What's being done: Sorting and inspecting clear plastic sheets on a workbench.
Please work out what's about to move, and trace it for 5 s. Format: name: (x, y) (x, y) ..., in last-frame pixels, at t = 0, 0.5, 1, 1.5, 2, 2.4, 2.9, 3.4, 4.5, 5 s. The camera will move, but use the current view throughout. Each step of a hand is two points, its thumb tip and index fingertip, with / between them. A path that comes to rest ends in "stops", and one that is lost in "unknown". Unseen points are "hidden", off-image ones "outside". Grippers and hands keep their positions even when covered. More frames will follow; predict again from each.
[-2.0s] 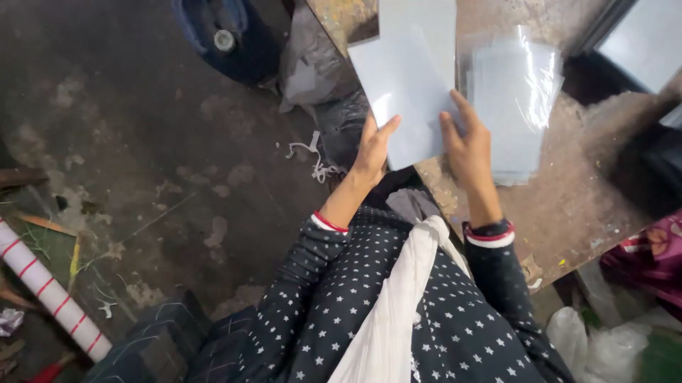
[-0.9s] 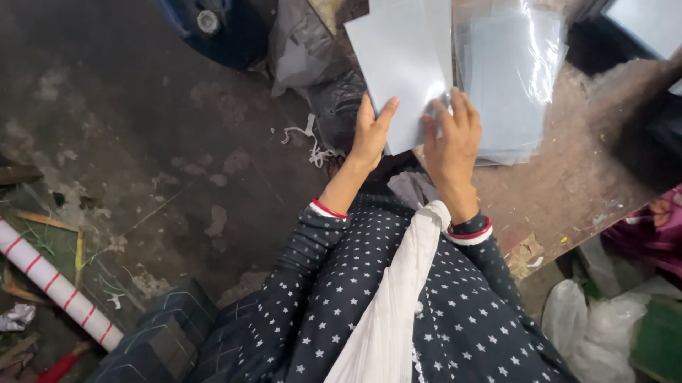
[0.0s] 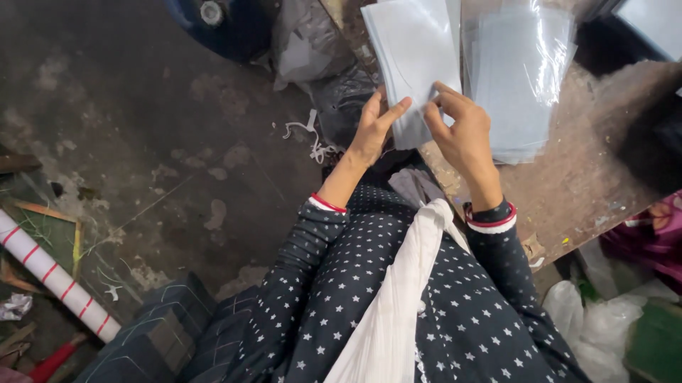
thin stack of clear plastic sheets: (413, 69) (414, 67) (415, 64) (417, 63) (412, 64) (417, 65) (413, 65) (410, 65) (391, 85) (408, 86)
clear plastic sheet: hidden hidden hidden hidden hidden hidden hidden hidden (491, 84) (520, 78)
left hand: (405, 101)/(408, 83) (398, 96)/(400, 75) (396, 96)/(404, 80) (406, 99)/(404, 72) (391, 91)/(389, 66) (397, 93)/(394, 68) (397, 91)/(393, 66) (395, 93)/(394, 71) (377, 116)/(370, 91) (372, 111)/(386, 100)
right hand: (426, 106)/(431, 97) (552, 104)/(557, 104) (403, 118)/(425, 89) (426, 113)/(426, 107) (565, 96)/(564, 97) (406, 109)/(437, 77) (409, 108)/(424, 89) (404, 113)/(428, 83) (513, 102)/(521, 96) (423, 129)/(442, 108)

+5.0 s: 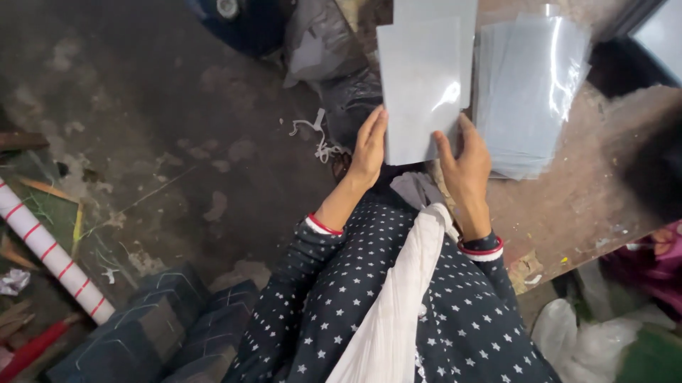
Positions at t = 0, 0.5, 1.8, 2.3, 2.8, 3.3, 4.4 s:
thin stack of clear plastic sheets: (420, 91) (424, 88) (432, 78) (428, 82) stops
left hand: (383, 114)/(397, 105) (389, 111)/(403, 103) (426, 121)/(428, 93) (406, 112)/(401, 89) (402, 115)/(398, 93) (399, 113)/(395, 91) (394, 114)/(388, 90)
right hand: (432, 135)/(452, 116) (581, 120)/(587, 116) (434, 133)/(452, 103) (566, 109)/(563, 102) (439, 117)/(463, 90) (495, 107)/(542, 81) (473, 107)/(488, 94)

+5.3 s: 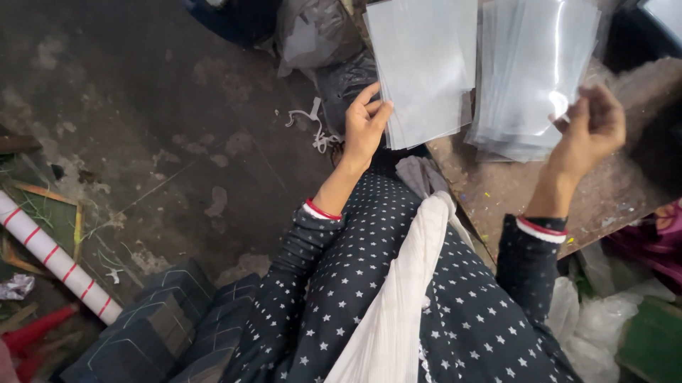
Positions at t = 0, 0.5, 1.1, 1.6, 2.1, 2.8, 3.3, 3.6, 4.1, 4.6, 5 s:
thin stack of clear plastic sheets: (418, 70) (416, 72) (424, 68) (428, 70) (426, 73) (421, 74) (430, 63) (508, 70) (563, 73) (680, 118) (563, 92)
clear plastic sheet: hidden hidden hidden hidden hidden hidden hidden (420, 81) (425, 79) (565, 78) (539, 92)
left hand: (391, 103)/(386, 82) (400, 106)/(400, 84) (403, 107)/(395, 82) (392, 102)/(398, 89) (390, 101)/(401, 91) (387, 101)/(395, 88) (389, 100)/(390, 83) (388, 97)/(393, 78) (398, 94)/(399, 67) (527, 68)/(539, 32) (527, 128)/(537, 103)
right hand: (580, 98)/(593, 88) (423, 123)/(431, 91) (568, 82)/(576, 63) (417, 130)/(448, 90) (424, 122)/(437, 85) (557, 107)/(564, 89) (463, 106)/(484, 86) (546, 100)/(556, 86) (569, 117)/(573, 107) (644, 177)/(661, 163) (563, 149)/(570, 135)

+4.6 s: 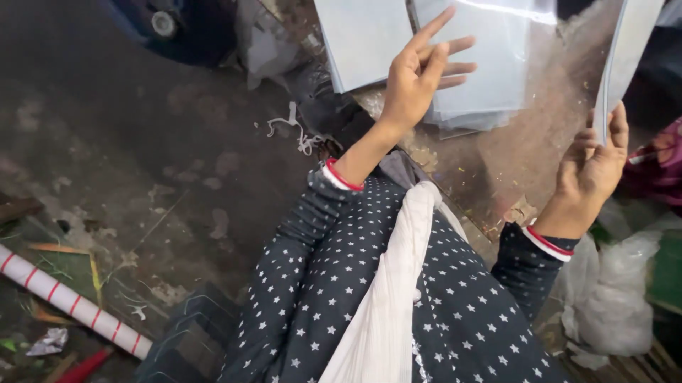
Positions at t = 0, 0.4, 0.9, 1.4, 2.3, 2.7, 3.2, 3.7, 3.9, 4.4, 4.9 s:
thin stack of clear plastic sheets: (627, 55) (500, 58) (474, 55) hidden hidden hidden hidden hidden hidden hidden hidden
thick stack of clear plastic sheets: (364, 30) (364, 30) (364, 30) (364, 30) (361, 33) (370, 24) (379, 49) (369, 57) (362, 61) (369, 58) (370, 61)
clear plastic sheet: (485, 48) (477, 63) (471, 62) (465, 58) hidden hidden hidden hidden hidden hidden hidden
left hand: (445, 47)/(450, 9) (469, 102)/(476, 75) (443, 88)/(452, 88) (437, 90)/(445, 92) (337, 57)/(304, 38) (362, 56)/(333, 31) (360, 85)/(340, 55) (364, 92)/(358, 72) (362, 93)/(359, 72) (343, 87)/(357, 76) (346, 84)/(360, 73)
right hand: (606, 121)/(621, 104) (517, 112)/(522, 97) (497, 106)/(519, 86) (587, 49)/(571, 32) (400, 46)/(420, 29) (398, 43)/(415, 29) (425, 67)/(425, 47) (406, 87)/(423, 52) (397, 99)/(393, 62) (362, 107)/(388, 65) (360, 111)/(379, 78)

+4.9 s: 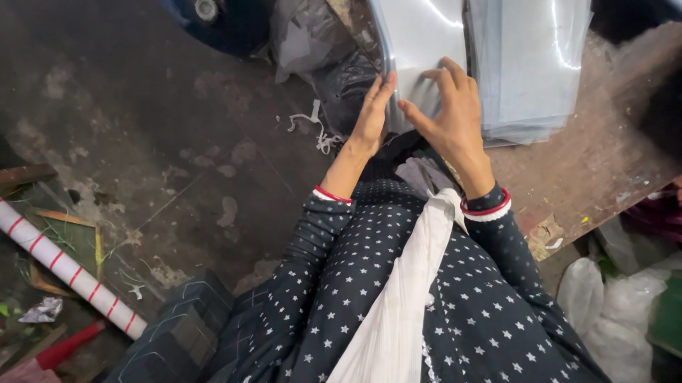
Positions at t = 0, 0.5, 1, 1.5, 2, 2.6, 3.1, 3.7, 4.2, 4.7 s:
thick stack of clear plastic sheets: (422, 55) (419, 58) (411, 57) (410, 58) (411, 59) (407, 57) (407, 56) (411, 57) (406, 47) (408, 59)
clear plastic sheet: hidden hidden hidden (518, 48) (538, 53) hidden hidden hidden hidden hidden
clear plastic sheet: hidden hidden hidden hidden hidden (548, 41) (534, 55) (534, 55) hidden hidden
left hand: (390, 76)/(404, 68) (405, 80)/(412, 75) (393, 82)/(394, 68) (384, 85)/(389, 70) (385, 84)/(391, 71) (383, 83)/(388, 70) (391, 83)/(389, 73) (392, 92)/(390, 70) (401, 94)/(394, 78) (402, 99)/(397, 75)
right hand: (403, 104)/(428, 74) (434, 93)/(435, 89) (527, 80)/(533, 62) (528, 79)/(535, 71) (458, 89)/(475, 74) (569, 77)/(587, 61) (437, 84)/(458, 62) (405, 100)/(424, 75) (405, 101)/(422, 89) (403, 110)/(424, 91)

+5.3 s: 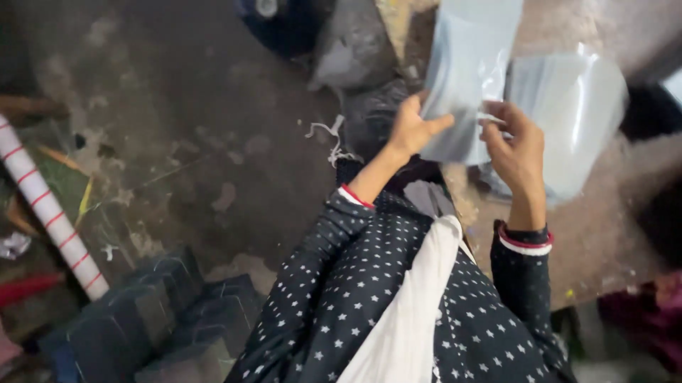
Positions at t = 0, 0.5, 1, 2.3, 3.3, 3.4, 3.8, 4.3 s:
thick stack of clear plastic sheets: (465, 91) (461, 100) (461, 102) (452, 96) stops
left hand: (452, 118)/(451, 96) (438, 120)/(435, 103) (440, 124)/(437, 109) (429, 110)/(432, 103) (437, 118)/(443, 113) (435, 117)/(440, 113) (428, 113)/(435, 110) (430, 113)/(433, 108)
right hand: (482, 124)/(490, 104) (605, 149)/(619, 133) (619, 147)/(624, 142) (597, 136)/(593, 134) (437, 128)/(458, 105) (452, 128)/(463, 109) (606, 148)/(624, 134) (496, 130)/(520, 123)

